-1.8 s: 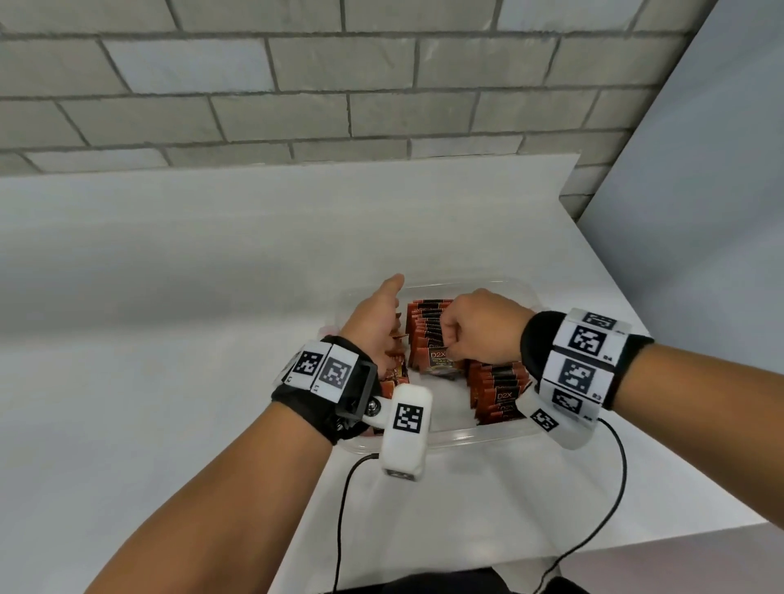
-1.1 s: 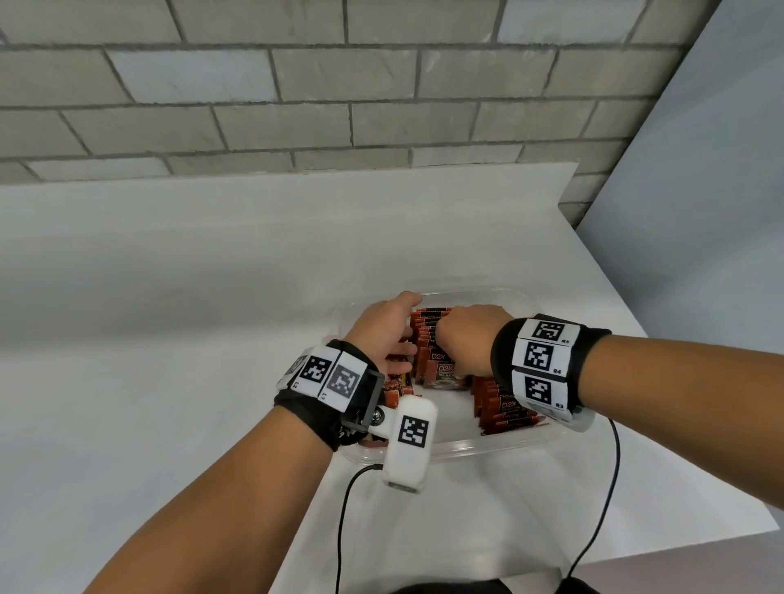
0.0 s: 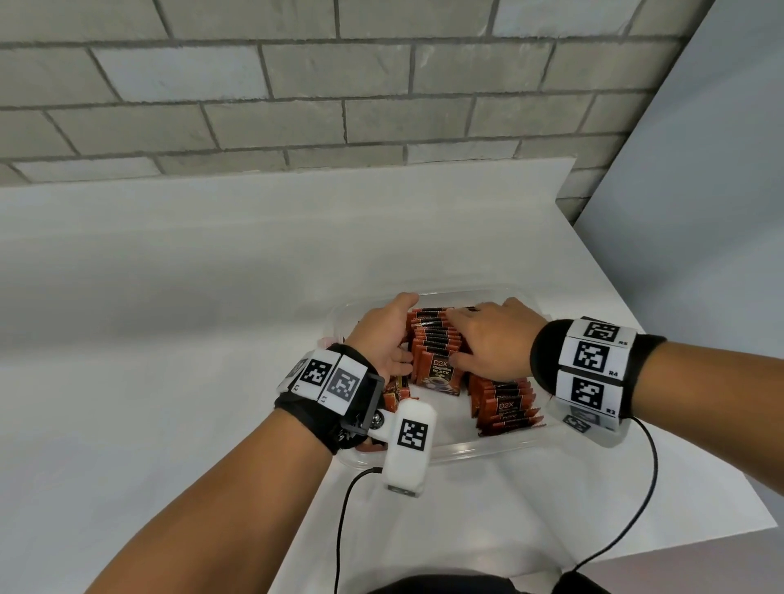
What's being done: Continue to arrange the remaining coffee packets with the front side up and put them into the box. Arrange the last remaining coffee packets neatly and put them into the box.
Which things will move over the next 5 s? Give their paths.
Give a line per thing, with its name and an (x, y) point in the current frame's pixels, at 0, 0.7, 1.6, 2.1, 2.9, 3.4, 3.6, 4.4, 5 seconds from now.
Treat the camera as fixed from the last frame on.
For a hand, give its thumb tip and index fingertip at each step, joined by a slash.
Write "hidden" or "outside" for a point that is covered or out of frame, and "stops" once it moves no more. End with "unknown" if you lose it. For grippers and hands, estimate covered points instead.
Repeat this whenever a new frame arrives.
left hand: (416, 296)/(416, 319) (418, 296)/(409, 322) (410, 299)/(406, 320) (420, 304)/(420, 327) (424, 305)/(420, 333) (423, 305)/(415, 334) (423, 305)/(422, 335) (345, 281)/(356, 297) (339, 335)/(332, 328)
right hand: (444, 355)/(451, 326) (427, 370)/(435, 323) (429, 413)/(461, 415) (429, 419)/(447, 415) (423, 405)/(453, 416) (423, 395)/(445, 399) (424, 393)/(445, 395) (423, 375)/(436, 378) (372, 428)/(365, 375)

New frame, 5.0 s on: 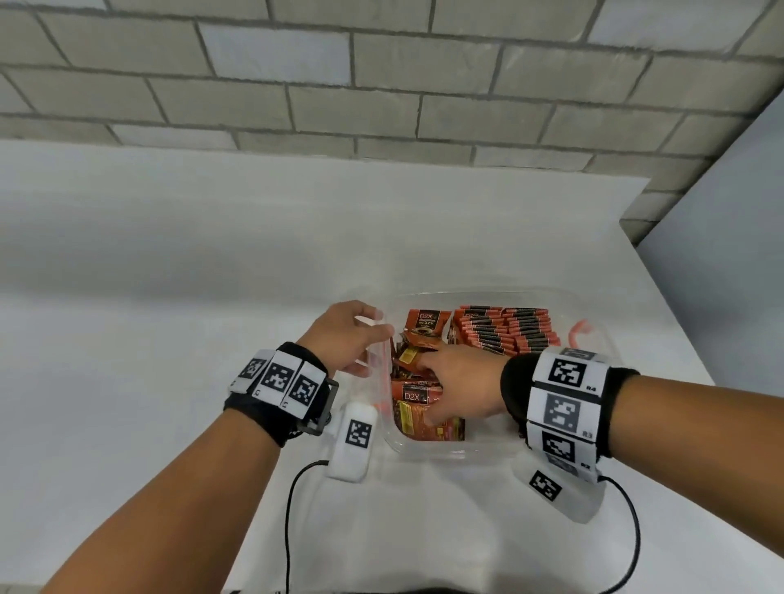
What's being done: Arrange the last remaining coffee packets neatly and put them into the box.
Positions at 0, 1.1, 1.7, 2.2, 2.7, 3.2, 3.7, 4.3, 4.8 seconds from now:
stack of orange coffee packets: (423, 392) (532, 284) (518, 297) (420, 281) (379, 286) (372, 285) (364, 294) (371, 297) (379, 302)
red-orange coffee packet: hidden (493, 378) (493, 378) (493, 378) (482, 381) (479, 380) (431, 397) (430, 413) (430, 413)
left hand: (393, 325)/(385, 317) (378, 275)/(371, 281) (551, 283)/(555, 275) (429, 266)/(447, 250) (385, 272)/(402, 264) (378, 268)/(393, 259) (369, 275)/(384, 264) (376, 280)/(391, 267) (385, 287)/(400, 274)
right hand: (417, 421)/(412, 368) (536, 286)/(520, 283) (522, 289)/(497, 270) (503, 311)/(505, 308) (466, 350)/(482, 354) (460, 347)/(485, 357) (448, 392)/(461, 407) (493, 377)/(518, 392) (493, 391)/(512, 397)

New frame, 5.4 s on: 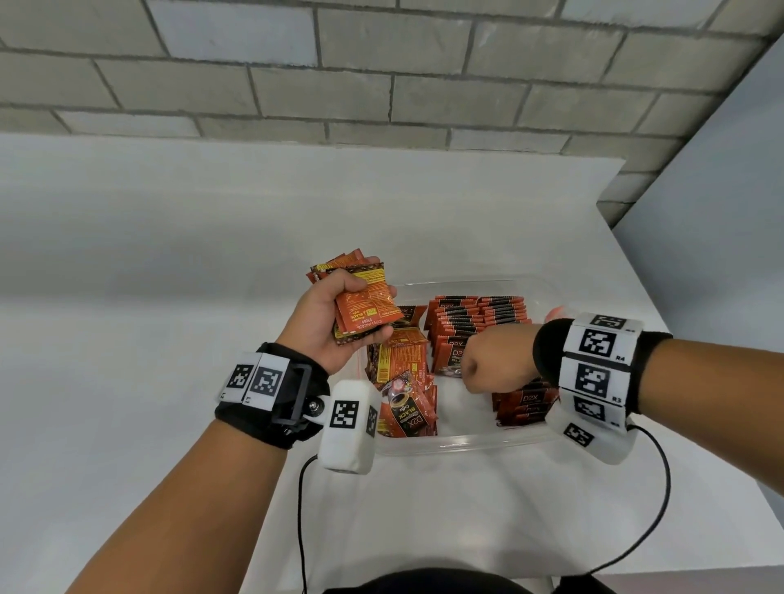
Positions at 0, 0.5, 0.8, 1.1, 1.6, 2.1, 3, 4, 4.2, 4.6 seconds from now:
stack of orange coffee packets: (358, 295) (428, 292) (431, 302) (430, 299) (418, 288) (403, 282) (362, 299) (360, 299) (359, 299) (367, 299)
red-orange coffee packet: hidden (457, 306) (462, 303) (481, 301) (467, 308) (453, 292) (459, 364) (457, 365) (459, 365) (465, 365)
left hand: (365, 280)/(378, 272) (457, 292)/(463, 285) (467, 264)/(482, 279) (440, 255)/(462, 265) (459, 304)/(467, 268) (446, 310)/(446, 293) (379, 284)/(387, 285) (375, 282)/(387, 285) (370, 287)/(382, 283) (381, 285)/(394, 287)
right hand: (464, 378)/(481, 386) (447, 276)/(460, 260) (473, 288)/(470, 268) (487, 290)/(496, 288) (472, 288)/(467, 272) (472, 275)/(469, 271) (470, 353)/(475, 359) (471, 356)/(478, 347) (467, 358)/(480, 345) (469, 321)/(488, 321)

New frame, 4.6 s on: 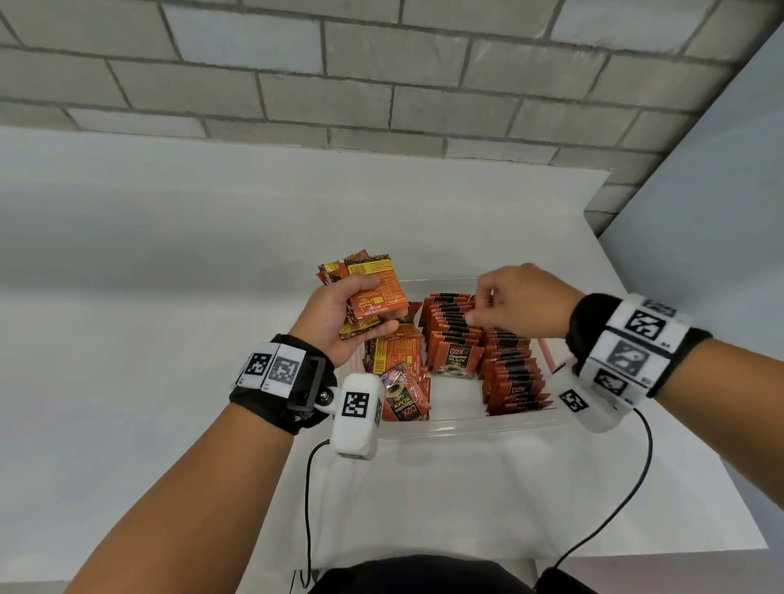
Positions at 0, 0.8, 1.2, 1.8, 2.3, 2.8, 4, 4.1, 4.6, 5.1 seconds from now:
stack of orange coffee packets: (366, 291) (407, 269) (418, 277) (373, 277) (365, 277) (366, 279) (402, 277) (404, 274) (373, 284) (374, 282)
red-orange coffee packet: hidden (448, 281) (467, 296) (459, 358) (454, 361) (455, 362) (462, 367) (462, 367) (462, 367) hidden
red-orange coffee packet: hidden hidden hidden hidden hidden hidden (435, 286) (439, 287) (468, 339) (460, 368)
left hand: (380, 278)/(392, 281) (432, 255)/(452, 270) (458, 302)/(467, 277) (392, 258)/(399, 270) (385, 258)/(395, 271) (385, 259)/(394, 270) (443, 288)/(451, 277) (445, 287)/(453, 273) (396, 259)/(401, 266) (396, 258)/(400, 262)
right hand: (462, 314)/(480, 315) (456, 307)/(454, 296) (470, 276)/(459, 242) (473, 349)/(472, 342) (468, 354)/(474, 353) (468, 356)/(477, 350) (452, 287)/(452, 285) (459, 284)/(459, 282) (474, 328)/(476, 326) (463, 358)/(469, 353)

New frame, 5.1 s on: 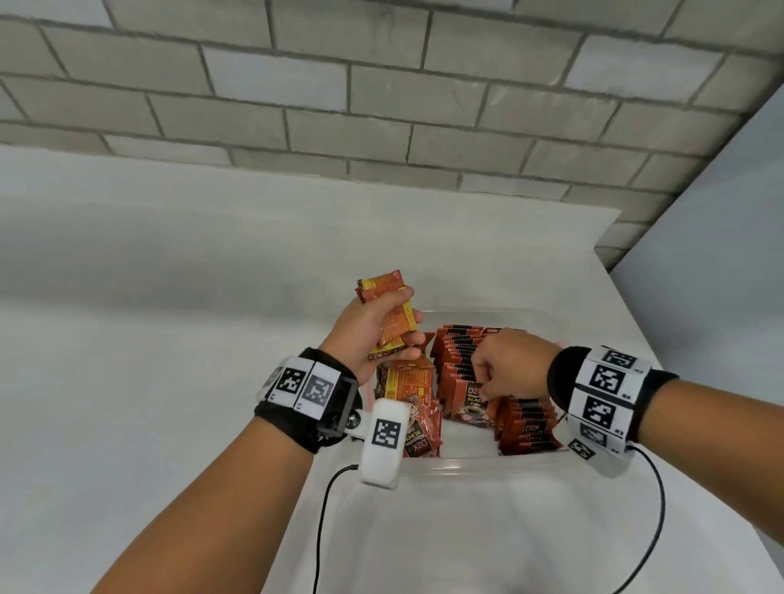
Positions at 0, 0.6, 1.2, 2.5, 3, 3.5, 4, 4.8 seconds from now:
stack of orange coffee packets: (390, 312) (384, 318) (386, 318) (444, 348) (435, 338) (431, 331) (424, 311) (423, 310)
red-orange coffee packet: hidden hidden hidden (479, 346) (498, 325) (466, 329) (467, 323) (463, 300)
left hand: (412, 289)/(416, 293) (408, 295)/(412, 297) (408, 295)/(411, 299) (471, 299)/(491, 324) (435, 307)/(454, 309) (453, 284)/(470, 301) (452, 277)/(463, 287) (458, 300)/(462, 289)
right hand: (475, 392)/(482, 387) (476, 401)/(481, 394) (474, 409)/(483, 389) (489, 336)/(480, 291) (510, 315)/(504, 304) (488, 316)/(483, 318) (488, 311)/(481, 303) (477, 317)/(483, 302)

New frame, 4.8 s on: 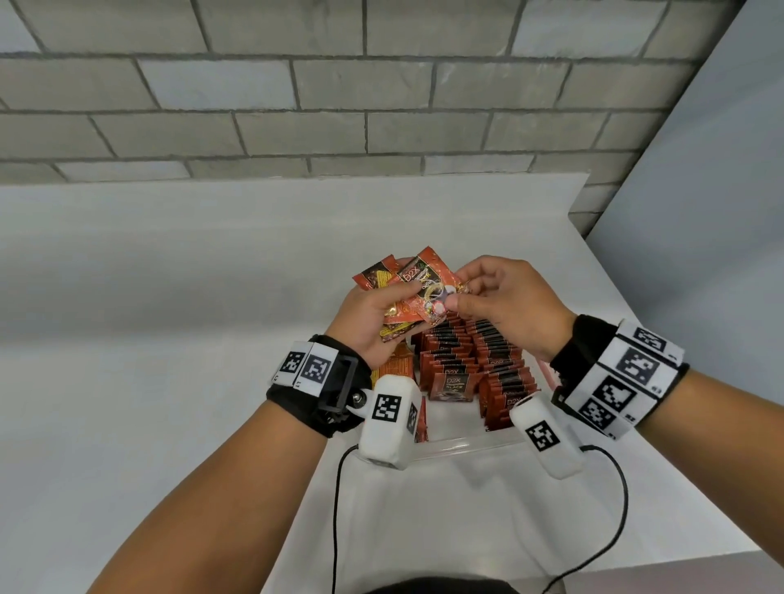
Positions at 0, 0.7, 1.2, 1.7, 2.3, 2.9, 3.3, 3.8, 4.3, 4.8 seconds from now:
stack of orange coffee packets: (390, 300) (388, 311) (365, 325) (361, 327) (362, 325) (384, 325) (385, 309) (389, 312) (376, 319) (356, 325)
red-orange coffee packet: (425, 285) (450, 326) (450, 387) (447, 393) (448, 394) (452, 392) (452, 392) (452, 392) (452, 392) hidden
red-orange coffee packet: hidden hidden hidden hidden hidden (422, 325) (434, 302) (445, 311) (443, 312) (448, 394)
left hand: (422, 287)/(427, 274) (412, 286)/(414, 288) (378, 294)/(383, 293) (375, 295)/(381, 296) (367, 300)/(382, 291) (416, 300)/(429, 299) (418, 295)/(418, 270) (422, 304)/(421, 283) (404, 299)/(406, 301) (372, 294)/(378, 297)
right hand: (442, 300)/(447, 285) (456, 311)/(447, 304) (460, 374)/(466, 374) (458, 377)/(461, 379) (452, 380)/(459, 374) (426, 315)/(422, 298) (430, 333)/(428, 316) (458, 301)/(461, 295) (456, 299)/(464, 296) (451, 377)/(455, 374)

